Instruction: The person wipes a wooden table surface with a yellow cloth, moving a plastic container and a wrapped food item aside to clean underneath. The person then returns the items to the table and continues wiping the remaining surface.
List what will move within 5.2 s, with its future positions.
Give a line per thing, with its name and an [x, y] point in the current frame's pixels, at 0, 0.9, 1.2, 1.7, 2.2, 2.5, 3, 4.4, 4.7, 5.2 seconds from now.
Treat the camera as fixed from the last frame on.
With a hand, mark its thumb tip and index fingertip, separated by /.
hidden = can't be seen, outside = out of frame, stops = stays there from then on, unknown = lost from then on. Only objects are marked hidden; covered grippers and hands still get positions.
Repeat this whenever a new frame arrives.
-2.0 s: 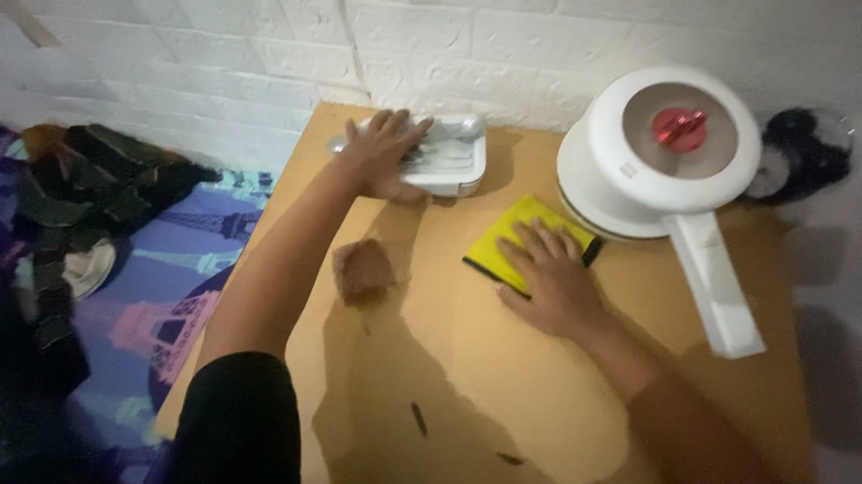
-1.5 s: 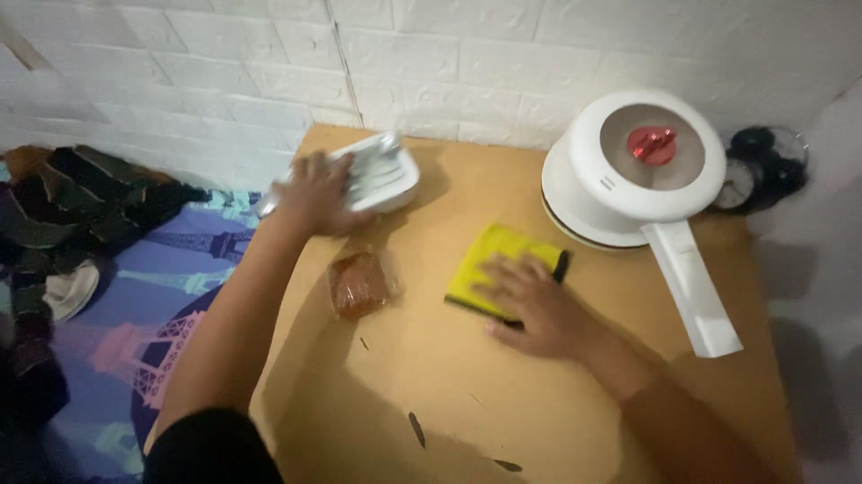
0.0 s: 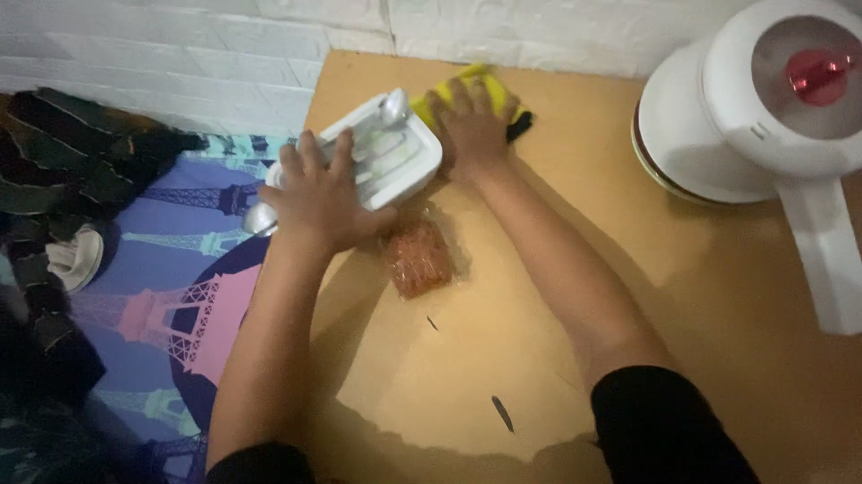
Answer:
yellow cloth with black trim: [467, 105] [488, 177] [535, 126] [496, 175] [475, 126] [531, 159] [488, 134] [430, 82] [528, 110] [581, 250]
white plastic lidded container: [364, 163] [355, 166] [358, 155] [353, 167] [356, 162] [353, 164] [360, 161] [365, 155] [364, 157] [398, 124]
metal spoon: [372, 129] [367, 129] [369, 118] [361, 131] [368, 126] [365, 130] [375, 127] [375, 125] [372, 126] [411, 95]
metal spoon: [275, 208] [268, 209] [269, 202] [263, 212] [262, 204] [262, 206] [273, 206] [276, 201] [276, 207] [309, 156]
left hand: [390, 214]/[342, 130] [395, 202]/[338, 137] [396, 192]/[338, 129] [393, 200]/[330, 137] [392, 194]/[335, 132] [392, 197]/[334, 136] [396, 199]/[343, 136] [398, 195]/[341, 130] [392, 195]/[336, 130] [421, 159]/[374, 92]
right hand: [428, 149]/[431, 92] [456, 215]/[458, 187] [491, 151]/[501, 111] [472, 210]/[453, 170] [428, 179]/[429, 112] [502, 186]/[495, 148] [443, 175]/[456, 166] [408, 104]/[391, 80] [496, 127]/[501, 91] [576, 320]/[565, 274]

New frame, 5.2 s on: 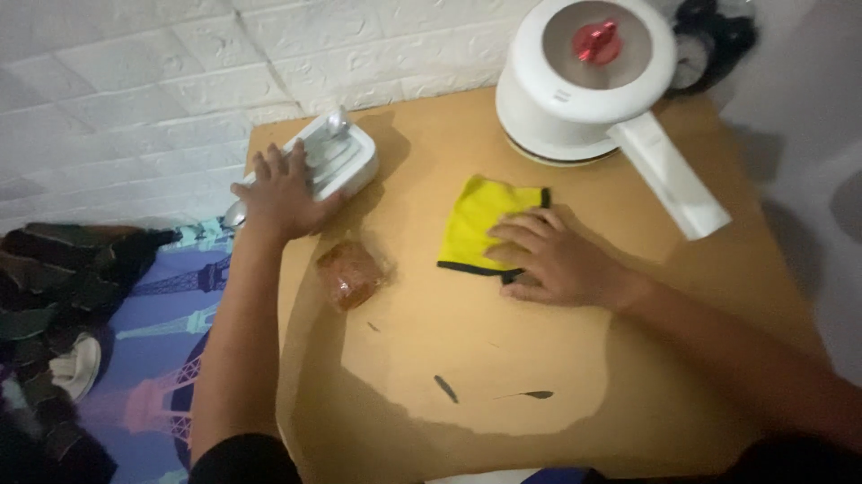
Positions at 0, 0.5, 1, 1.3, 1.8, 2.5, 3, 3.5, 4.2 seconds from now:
white plastic lidded container: [317, 164] [328, 132] [379, 141] [430, 124] [384, 117] [356, 121] [377, 119] [403, 125] [403, 125]
metal spoon: [322, 138] [330, 101] [396, 106] [462, 97] [408, 87] [433, 93] [433, 93] [472, 102] [456, 84]
metal spoon: [246, 207] [262, 168] [314, 147] [372, 126] [316, 121] [327, 118] [344, 118] [364, 133] [364, 133]
left hand: [345, 188]/[296, 143] [357, 141]/[306, 110] [398, 178]/[377, 107] [440, 168]/[440, 96] [385, 158]/[382, 87] [414, 154]/[399, 86] [428, 152]/[418, 87] [457, 116]/[453, 99] [433, 93]/[438, 88]
right hand: [501, 291]/[487, 254] [507, 282]/[487, 251] [514, 279]/[493, 247] stops

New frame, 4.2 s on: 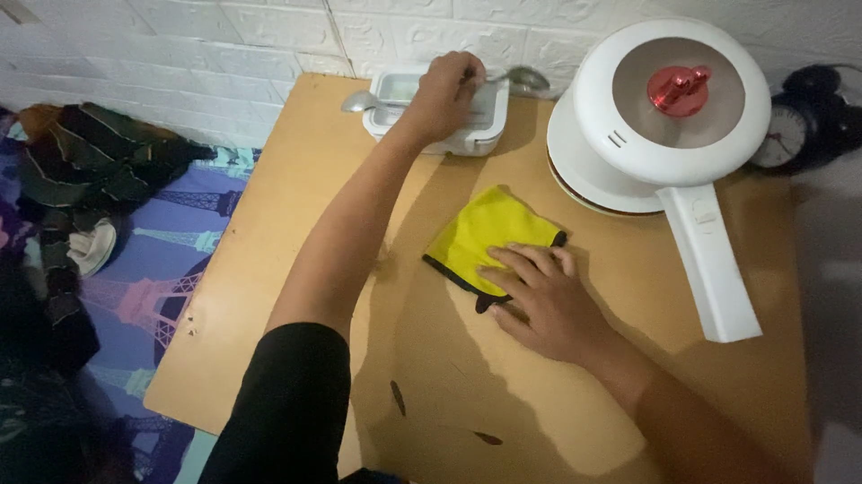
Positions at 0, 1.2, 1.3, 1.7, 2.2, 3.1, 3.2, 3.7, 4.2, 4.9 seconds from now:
yellow cloth with black trim: [494, 243] [489, 242] [492, 244] [480, 252] [462, 254] [464, 245] stops
metal spoon: [500, 79] [436, 144] [440, 184] [431, 213] [400, 71] [406, 88] [403, 86] [381, 102] stops
left hand: [472, 83]/[478, 79] [416, 158]/[421, 152] [419, 200]/[425, 190] [419, 232]/[426, 215] [414, 227]/[418, 179] [430, 277]/[451, 254] stops
right hand: [494, 310]/[483, 269] [490, 305]/[477, 270] [490, 307]/[477, 271] [429, 256]/[423, 215] [401, 89]/[391, 97] [422, 91]/[409, 84] [418, 86]/[406, 80] [396, 101]/[377, 94] [383, 111]/[381, 93] [384, 115]/[393, 107]

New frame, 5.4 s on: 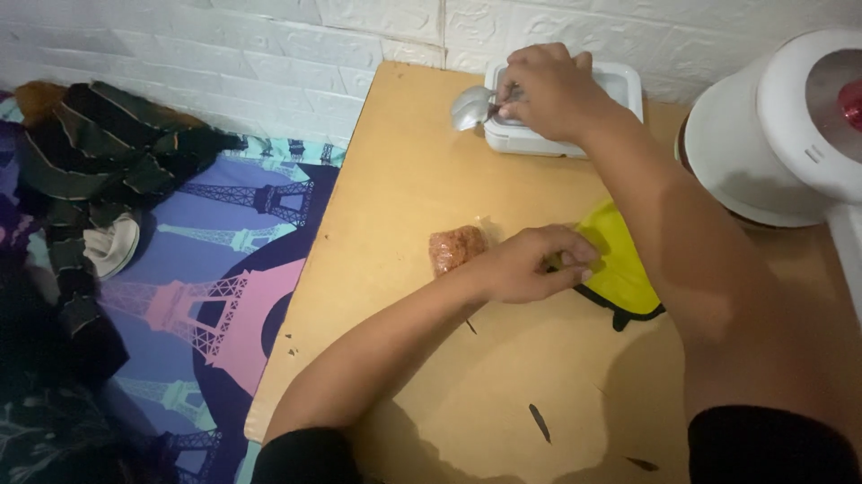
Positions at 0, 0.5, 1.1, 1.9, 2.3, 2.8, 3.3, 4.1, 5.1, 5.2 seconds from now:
metal spoon: [498, 104] [499, 103] [498, 117] [492, 113] [496, 119] [494, 123] [494, 121] [491, 123] [496, 115] [499, 121]
metal spoon: [494, 109] [494, 109] [494, 109] [494, 109] [494, 109] [494, 109] [494, 109] [494, 109] [487, 62] [482, 65]
left hand: [577, 277]/[589, 265] [574, 285]/[590, 271] [575, 286]/[589, 270] [576, 286]/[590, 271] [577, 287]/[588, 271] [576, 286]/[590, 271] [477, 139]/[473, 123] [455, 149]/[454, 137] stops
right hand: [506, 116]/[509, 105] [507, 111]/[512, 109] [505, 111]/[506, 103] [505, 112]/[511, 112] [510, 115]/[510, 112] [494, 141]/[492, 103] [490, 132]/[490, 106] [488, 132]/[481, 117] [481, 64]/[482, 59] [479, 68]/[473, 64]

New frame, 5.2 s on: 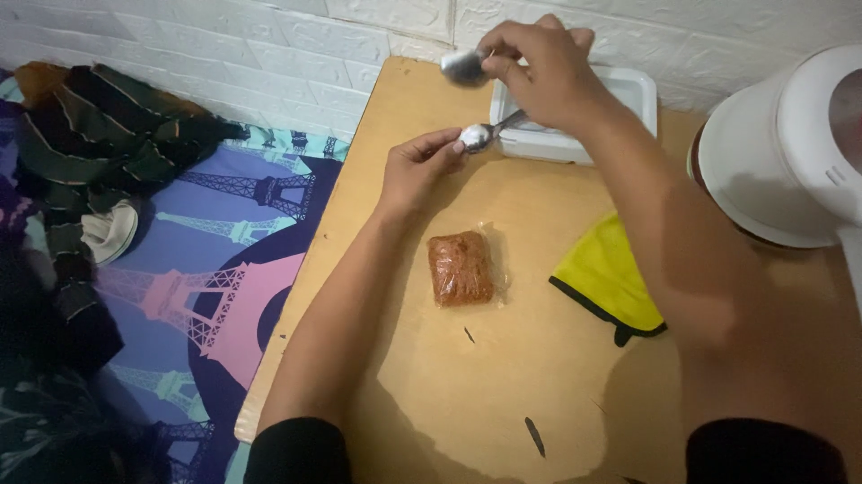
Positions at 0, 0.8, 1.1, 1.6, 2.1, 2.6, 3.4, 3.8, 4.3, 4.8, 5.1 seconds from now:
yellow cloth with black trim: [609, 280] [609, 280] [609, 280] [609, 280] [609, 280] [609, 280] [609, 280] [609, 280] [609, 280] [620, 236] [552, 115]
white plastic lidded container: [574, 114] [574, 114] [574, 114] [574, 114] [574, 114] [580, 118] [542, 248] [522, 283] [516, 295] [542, 295] [542, 295]
metal spoon: [506, 122] [489, 131] [489, 131] [511, 143] [646, 124] [689, 204] [571, 219] [517, 223] [516, 251] [519, 244] [519, 244]
metal spoon: [492, 63] [487, 126] [488, 126] [507, 139] [642, 119] [683, 197] [567, 214] [514, 218] [514, 247] stops
left hand: [458, 147]/[463, 135] [444, 144]/[454, 127] [442, 141]/[452, 128] [441, 149]/[452, 129] [475, 150]/[473, 155] [518, 115]/[494, 134] [478, 187]/[481, 188] [474, 209]/[472, 219] [482, 201]/[498, 184] [460, 153]/[477, 147] [428, 157]/[432, 151]
right hand: [488, 67]/[482, 63] [479, 120]/[468, 117] [477, 144]/[476, 113] [513, 144]/[517, 129] [643, 148]/[648, 134] [691, 227]/[683, 221] [600, 255]/[571, 196] [532, 264]/[517, 208] [519, 282]/[515, 233] [600, 267]/[600, 223] [525, 135]/[534, 99]

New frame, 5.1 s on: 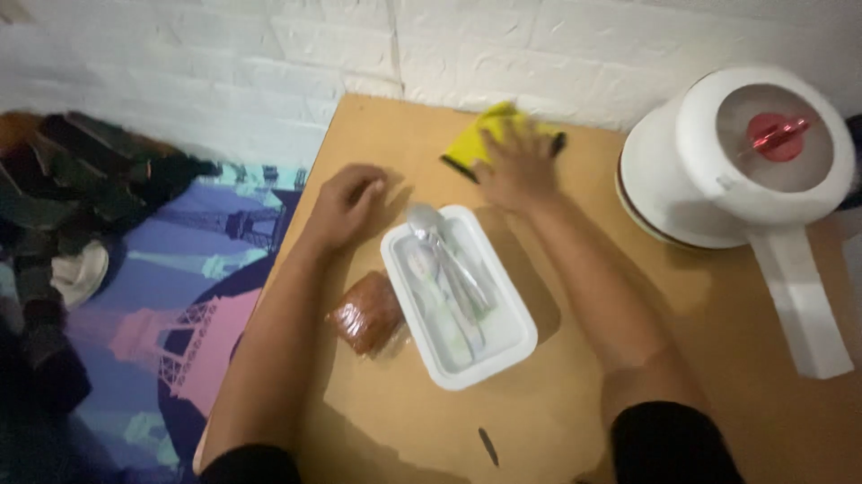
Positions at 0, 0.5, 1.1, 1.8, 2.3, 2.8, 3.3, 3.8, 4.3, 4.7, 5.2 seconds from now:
yellow cloth with black trim: [500, 145] [530, 199] [524, 200] [488, 194] [544, 240] [518, 226] [398, 172] [533, 169] [433, 191] [360, 220] [453, 149]
left hand: [382, 189]/[387, 183] [394, 207]/[393, 198] [403, 208]/[398, 197] [424, 257]/[415, 204] [428, 292]/[436, 209] [495, 258]/[528, 219] [393, 206]/[389, 163] [521, 201]/[532, 165] [417, 226]/[425, 180] [372, 251]/[365, 208] [464, 171]/[452, 129]
right hand: [477, 165]/[483, 132] [510, 219]/[514, 187] [488, 214]/[483, 195] [480, 226]/[454, 200] [522, 262]/[534, 245] [549, 259]/[552, 222] [538, 274]/[536, 250] [548, 268]/[552, 259] [547, 280]/[543, 271] [534, 279]/[533, 260] [528, 274]/[527, 247]

